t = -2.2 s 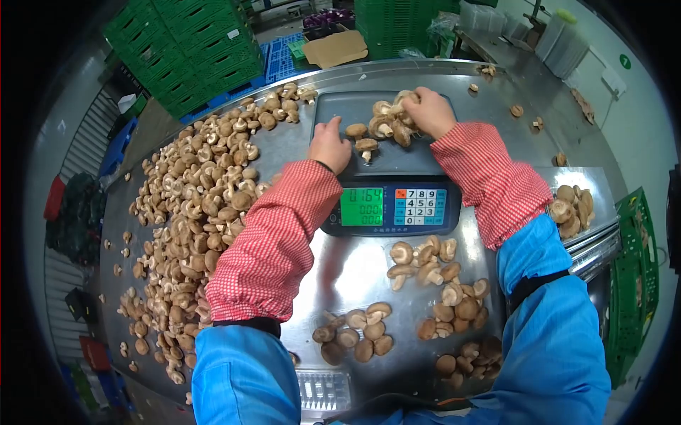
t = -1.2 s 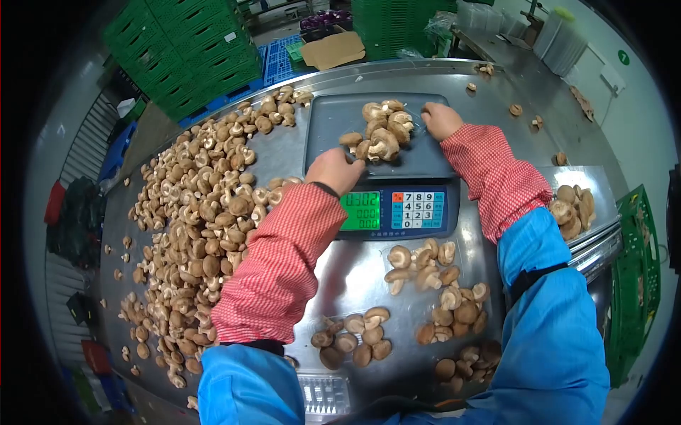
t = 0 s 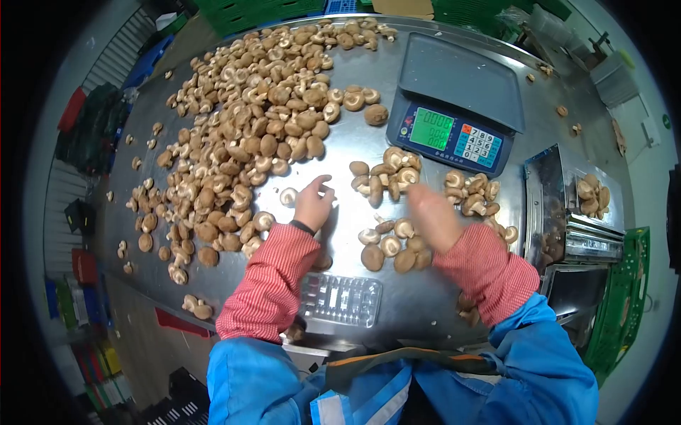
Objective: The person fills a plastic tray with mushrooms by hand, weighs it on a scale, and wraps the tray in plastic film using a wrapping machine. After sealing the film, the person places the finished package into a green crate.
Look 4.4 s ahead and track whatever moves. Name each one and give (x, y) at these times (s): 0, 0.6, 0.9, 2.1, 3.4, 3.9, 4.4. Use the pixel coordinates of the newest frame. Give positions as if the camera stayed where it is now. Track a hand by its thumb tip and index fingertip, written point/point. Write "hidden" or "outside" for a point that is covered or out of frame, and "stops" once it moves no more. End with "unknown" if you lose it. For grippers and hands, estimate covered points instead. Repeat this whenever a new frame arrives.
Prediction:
clear plastic tray of mushrooms: (340, 300) (338, 293) (339, 293) (273, 222) (230, 293) (325, 213) (460, 89)
left hand: (331, 192)/(329, 178) (271, 248)/(265, 241) (253, 285)/(254, 286) (272, 242)/(226, 215) (200, 287)/(196, 271) (306, 198)/(310, 175) (478, 69)/(464, 62)
right hand: (414, 208)/(413, 205) (338, 322)/(341, 321) (339, 323)/(341, 320) (270, 194)/(271, 195) (258, 293)/(257, 273) (370, 183)/(363, 181) (496, 91)/(489, 93)

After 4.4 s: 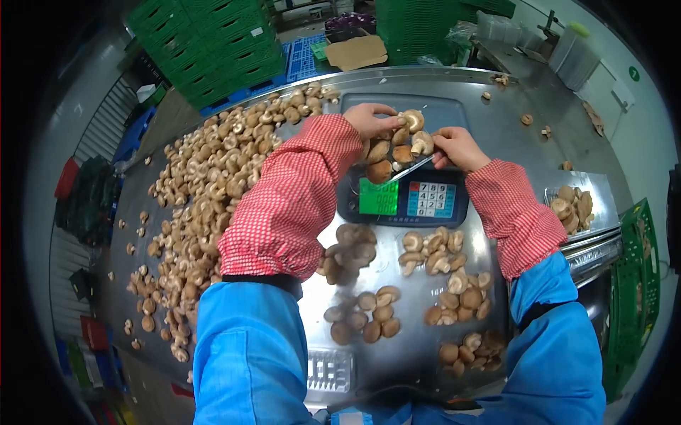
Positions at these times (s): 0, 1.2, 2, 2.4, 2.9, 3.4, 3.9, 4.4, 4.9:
clear plastic tray of mushrooms: (396, 147) (396, 135) (396, 135) (395, 134) (411, 287) (400, 384) (365, 393) (365, 393) (374, 386)
left hand: (404, 123)/(393, 116) (252, 280)/(258, 279) (333, 160)/(330, 157) (352, 147)/(345, 144) (364, 300)/(354, 294) (357, 380)/(356, 375) (326, 378)/(330, 365) (322, 385)/(322, 377) (358, 382)/(355, 367)
right hand: (433, 138)/(427, 142) (307, 193)/(306, 188) (426, 108)/(431, 107) (427, 128)/(429, 133) (461, 272)/(458, 270) (436, 368)/(439, 364) (386, 387)/(386, 384) (394, 357)/(414, 355) (401, 399)/(396, 377)

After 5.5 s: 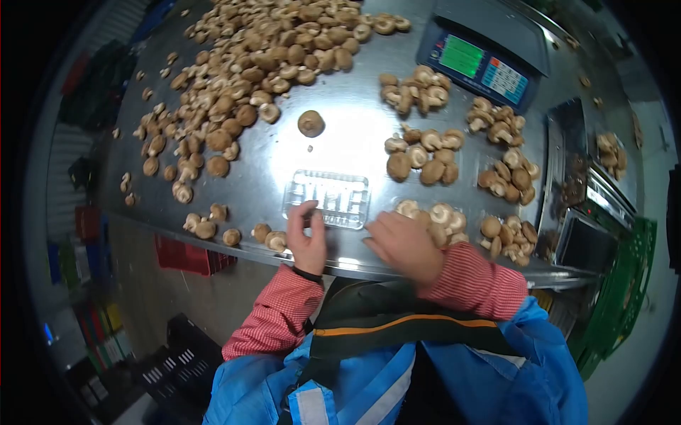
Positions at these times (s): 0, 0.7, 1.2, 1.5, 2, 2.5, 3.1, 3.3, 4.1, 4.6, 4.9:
clear plastic tray of mushrooms: (327, 199) (324, 195) (324, 194) (312, 198) (319, 248) (341, 108) (274, 113) (282, 107) (273, 130) (226, 170) (244, 175)
round brown shiitake mushroom: (311, 123) (311, 123) (311, 123) (311, 123) (311, 123) (311, 123) (291, 124) hidden hidden hidden hidden
left hand: (319, 215)/(316, 205) (293, 254)/(284, 243) (309, 150)/(297, 146) (252, 189)/(239, 187) (268, 248)/(272, 227) (242, 219)/(206, 184) (272, 134)/(232, 114) (288, 115)/(249, 96) (234, 116)/(243, 114) (191, 170)/(199, 163) (210, 169)/(219, 159)
right hand: (370, 244)/(376, 235) (343, 221)/(345, 219) (343, 220)/(344, 217) (343, 232)/(343, 228) (295, 231)/(290, 213) (344, 88)/(349, 80) (282, 93)/(285, 97) (298, 89)/(289, 96) (284, 98)/(281, 113) (256, 170)/(249, 152) (238, 206)/(222, 202)

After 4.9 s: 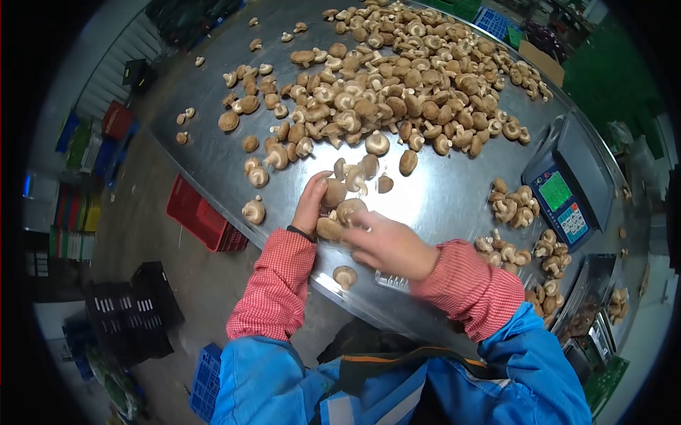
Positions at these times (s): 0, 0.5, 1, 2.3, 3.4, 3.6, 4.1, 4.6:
clear plastic tray of mushrooms: (346, 202) (356, 198) (449, 188) (589, 169) stops
oval brown shiitake mushroom: (408, 163) (410, 164) (484, 187) hidden hidden hidden hidden hidden
left hand: (323, 180)/(332, 173) (336, 174)/(343, 167) (451, 155)/(455, 152) (601, 229)/(593, 238) (610, 298)/(608, 292) (612, 305)/(610, 298) (603, 335)/(608, 332) (613, 345)/(611, 346)
right hand: (363, 248)/(350, 236) (413, 163)/(416, 149) (484, 199)/(502, 156) (614, 268)/(614, 263) (617, 321)/(615, 318) (619, 327)/(618, 323) (614, 362)/(617, 356) (622, 370)/(623, 369)

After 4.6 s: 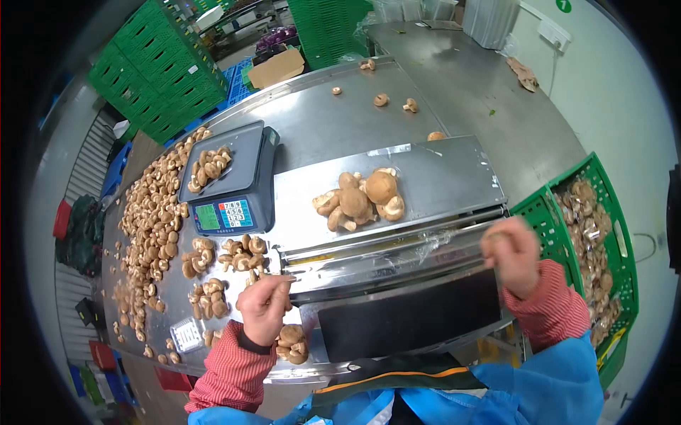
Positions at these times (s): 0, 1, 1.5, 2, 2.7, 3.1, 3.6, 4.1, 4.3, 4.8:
clear plastic tray of mushrooms: (360, 199) (360, 199) (360, 199) (356, 203) (389, 321) (392, 324) (399, 369) (400, 394) outside (489, 360)
sheet of clear plastic film: (388, 260) (381, 276) (359, 183) (358, 208) (381, 321) (379, 320) (397, 368) (399, 391) outside (473, 348)
left hand: (285, 283)/(291, 283) (235, 306)/(251, 306) (313, 173)/(312, 169) (307, 195)/(312, 211) (335, 320)/(338, 326) (330, 330)/(333, 342) (319, 371)/(322, 382) (398, 391)/(390, 381) (388, 421)/(405, 411) (455, 368)/(463, 346)
right hand: (492, 239)/(490, 238) (482, 245)/(487, 243) (398, 138)/(403, 137) (395, 162)/(388, 175) (433, 293)/(432, 289) (450, 301)/(453, 304) (486, 337)/(483, 349) (401, 374)/(406, 376) (393, 417)/outside (536, 353)/(507, 338)

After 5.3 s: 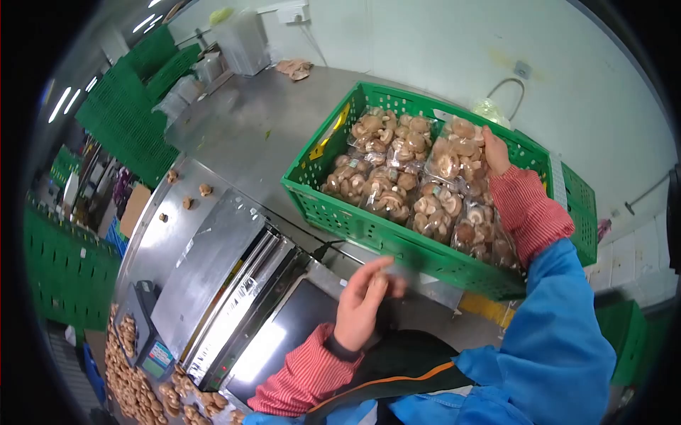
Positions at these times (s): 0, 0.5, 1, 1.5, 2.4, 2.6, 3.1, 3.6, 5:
clear plastic tray of mushrooms: (243, 423) (243, 423) (243, 423) outside (171, 323) (187, 297) (176, 304) (176, 304) (251, 373)
sheet of clear plastic film: (239, 306) (239, 306) (239, 306) (239, 306) (239, 306) (239, 306) (230, 324) (187, 324) (286, 364)
left hand: (381, 280)/(390, 260) (272, 362)/(276, 353) outside outside (171, 358)/(173, 360) (179, 332)/(180, 335) (183, 378)/(181, 365) (122, 357)/(128, 355) (224, 379)/(231, 382)
right hand: (485, 126)/(476, 132) (430, 124)/(438, 117) outside/(235, 424) (242, 413)/(242, 411) (172, 297)/(174, 295) (196, 268)/(196, 266) (239, 278)/(226, 281) (156, 256)/(158, 256) (265, 332)/(266, 329)

